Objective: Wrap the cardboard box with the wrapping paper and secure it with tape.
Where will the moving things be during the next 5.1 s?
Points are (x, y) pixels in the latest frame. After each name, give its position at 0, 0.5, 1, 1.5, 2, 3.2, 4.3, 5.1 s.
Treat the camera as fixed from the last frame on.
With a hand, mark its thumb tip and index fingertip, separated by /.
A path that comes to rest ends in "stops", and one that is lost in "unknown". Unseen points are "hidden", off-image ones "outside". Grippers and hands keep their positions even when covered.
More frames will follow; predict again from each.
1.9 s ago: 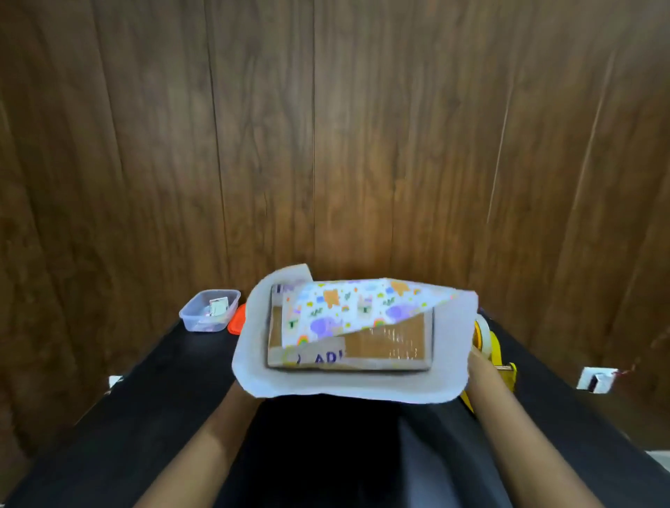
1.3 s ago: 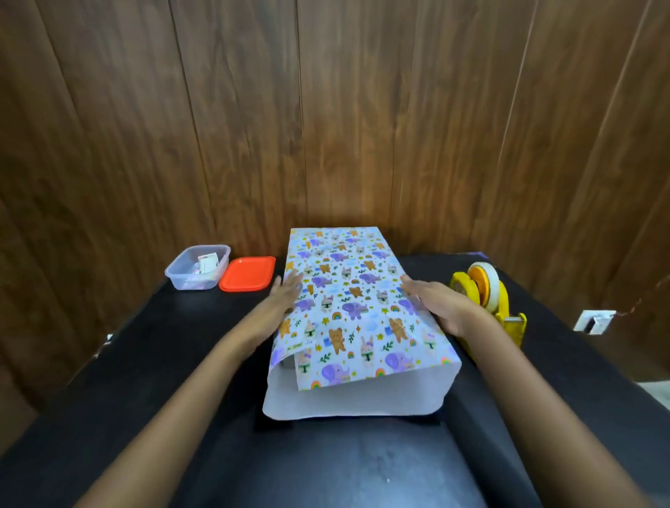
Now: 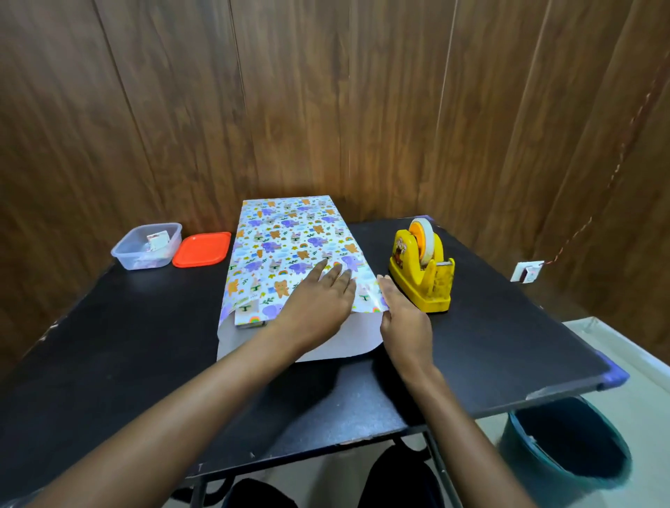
cardboard box in patterned wrapping paper: (294, 264) (289, 268) (281, 270) (288, 270) (302, 251) (296, 246) stops
left hand: (341, 291)/(356, 263) (296, 307)/(303, 299) (274, 335)/(293, 299) (239, 268)/(249, 266) (276, 301)/(289, 307) (240, 285)/(246, 254) (273, 239)/(286, 186) (279, 249)/(315, 179)
right hand: (390, 310)/(379, 271) (329, 326)/(334, 259) (327, 324)/(319, 275) (346, 260)/(324, 273) (300, 198)/(294, 204) (260, 204)/(249, 199) (317, 247)/(284, 193) (334, 246)/(313, 182)

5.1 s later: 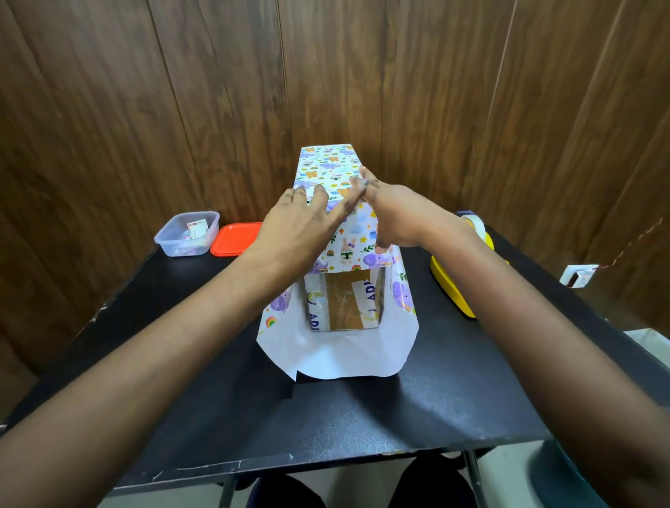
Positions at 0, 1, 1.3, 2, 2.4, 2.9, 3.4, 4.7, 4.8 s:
piece of clear tape: hidden hidden hidden (496, 267) (497, 268) (481, 285) (319, 273) (322, 266) hidden
left hand: (321, 245)/(364, 172) (331, 249)/(383, 188) (331, 248)/(381, 188) (330, 249)/(380, 188) (328, 244)/(381, 187) (325, 241)/(384, 186) (332, 248)/(383, 192) (334, 248)/(374, 179) (342, 233)/(364, 177)
right hand: (379, 244)/(359, 174) (478, 249)/(487, 251) (491, 265)/(498, 276) (488, 268)/(484, 283) (496, 266)/(490, 287) (481, 277)/(473, 292) (310, 271)/(305, 287) (323, 267)/(329, 296) (335, 249)/(339, 273)

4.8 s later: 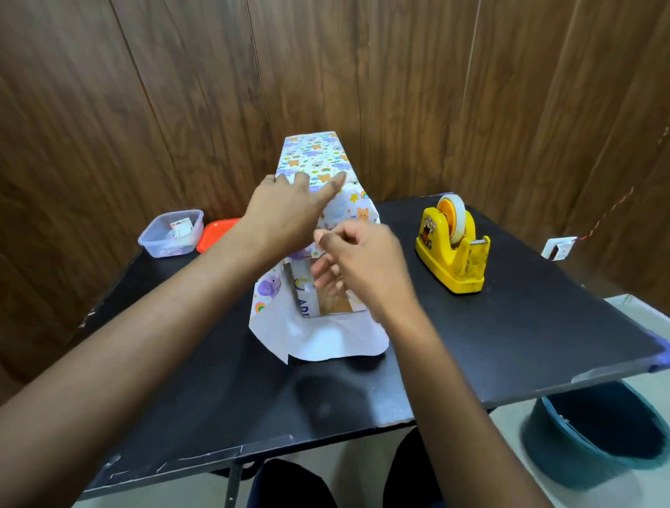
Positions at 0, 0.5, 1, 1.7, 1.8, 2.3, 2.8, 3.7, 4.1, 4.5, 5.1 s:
cardboard box in patterned wrapping paper: (322, 224) (322, 229) (324, 229) (325, 228) (325, 229) (326, 229) (323, 229) (324, 226) (326, 229) (315, 229) (340, 234)
piece of clear tape: hidden hidden hidden hidden (476, 245) (476, 244) (411, 227) (351, 251) hidden hidden hidden
left hand: (325, 219)/(342, 163) (361, 242)/(323, 189) (356, 240)/(334, 177) (359, 240)/(337, 179) (359, 240)/(336, 178) (358, 240)/(336, 180) (360, 239)/(337, 177) (358, 233)/(338, 182) (356, 230)/(336, 180) (323, 215)/(311, 171) (289, 294)/(265, 263)
right hand: (318, 234)/(323, 256) (397, 208)/(401, 228) (428, 242)/(417, 252) (473, 240)/(472, 243) (474, 244)/(473, 254) (478, 239)/(468, 252) (413, 234)/(410, 244) (349, 245)/(340, 262) (331, 287)/(329, 304) (392, 233)/(389, 251) (400, 141)/(390, 182)

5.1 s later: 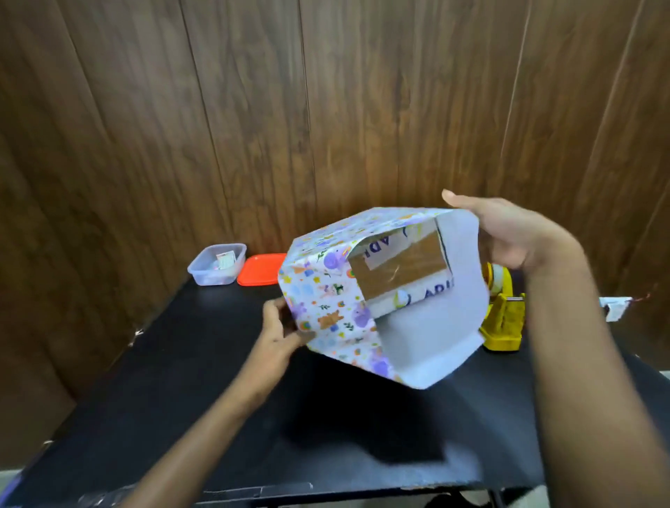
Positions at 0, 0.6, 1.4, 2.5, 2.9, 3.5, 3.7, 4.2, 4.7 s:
cardboard box in patterned wrapping paper: (375, 281) (348, 269) stops
left hand: (322, 334)/(302, 302) (347, 400)/(363, 372) (336, 259)/(341, 216) (341, 277)/(384, 221) stops
right hand: (437, 199)/(426, 235) (344, 240)/(324, 237) (366, 267)/(334, 226) (405, 240)/(405, 211) (511, 261)/(522, 273) (501, 290)/(512, 285) (491, 287)/(498, 284) (510, 295)/(506, 313) (520, 307)/(509, 314)

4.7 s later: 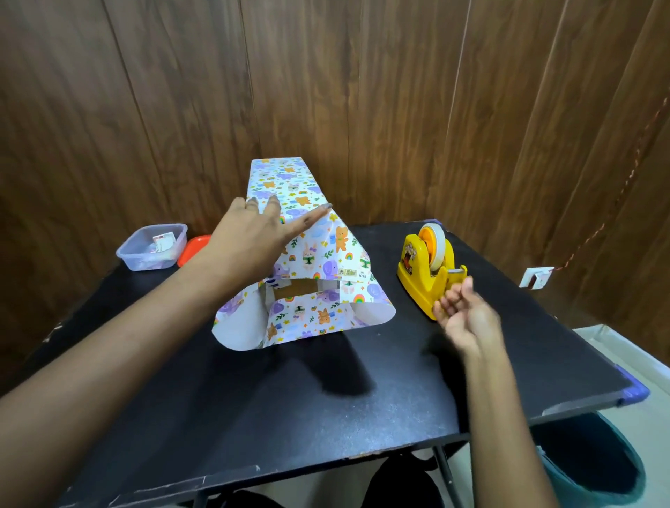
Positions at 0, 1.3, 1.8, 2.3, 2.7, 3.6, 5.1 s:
piece of clear tape: (463, 278) (306, 273) (306, 274) hidden hidden hidden hidden
piece of clear tape: hidden hidden hidden hidden hidden (454, 270) (331, 268)
left hand: (291, 259)/(330, 199) (310, 263)/(310, 200) (309, 263)/(311, 199) (314, 262)/(295, 208) (340, 248)/(303, 205) stops
right hand: (460, 278)/(451, 286) (303, 274)/(297, 287) (303, 272)/(298, 291) (291, 300)/(293, 323) (442, 219)/(438, 244) (451, 269)/(459, 282) (331, 263)/(315, 279)

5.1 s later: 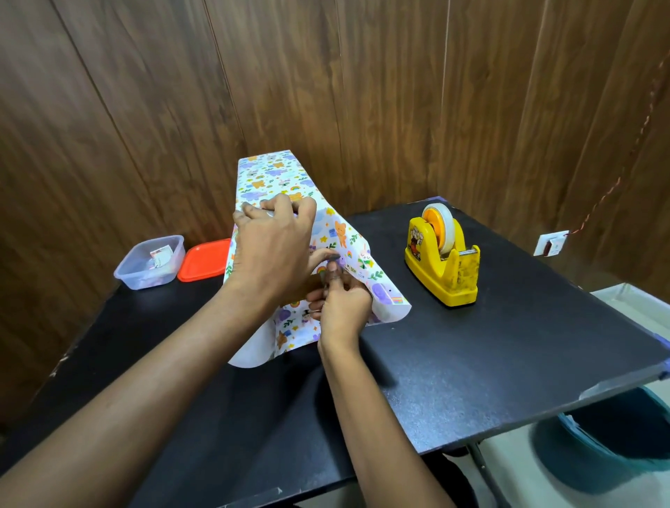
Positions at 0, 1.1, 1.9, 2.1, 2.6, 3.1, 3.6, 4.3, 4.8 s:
cardboard box in patterned wrapping paper: (295, 243) (295, 247) (265, 254) (283, 267) (311, 279) (309, 277) (308, 276) (311, 282) (312, 277)
piece of clear tape: (333, 266) (324, 277) hidden hidden hidden hidden hidden hidden hidden
left hand: (337, 249)/(294, 205) (335, 250)/(289, 206) (258, 216)/(233, 225) (240, 249)/(221, 249) (251, 331)/(247, 303) (258, 281)/(278, 304) (272, 302)/(277, 304) (262, 299)/(267, 308) (265, 307)/(267, 309)
right hand: (332, 261)/(317, 280) (321, 274)/(291, 306) (351, 293)/(336, 309) (366, 246)/(361, 256) (379, 236)/(372, 258) (280, 254)/(278, 260) (263, 280)/(250, 268) (403, 227)/(402, 260) (371, 271)/(368, 279)

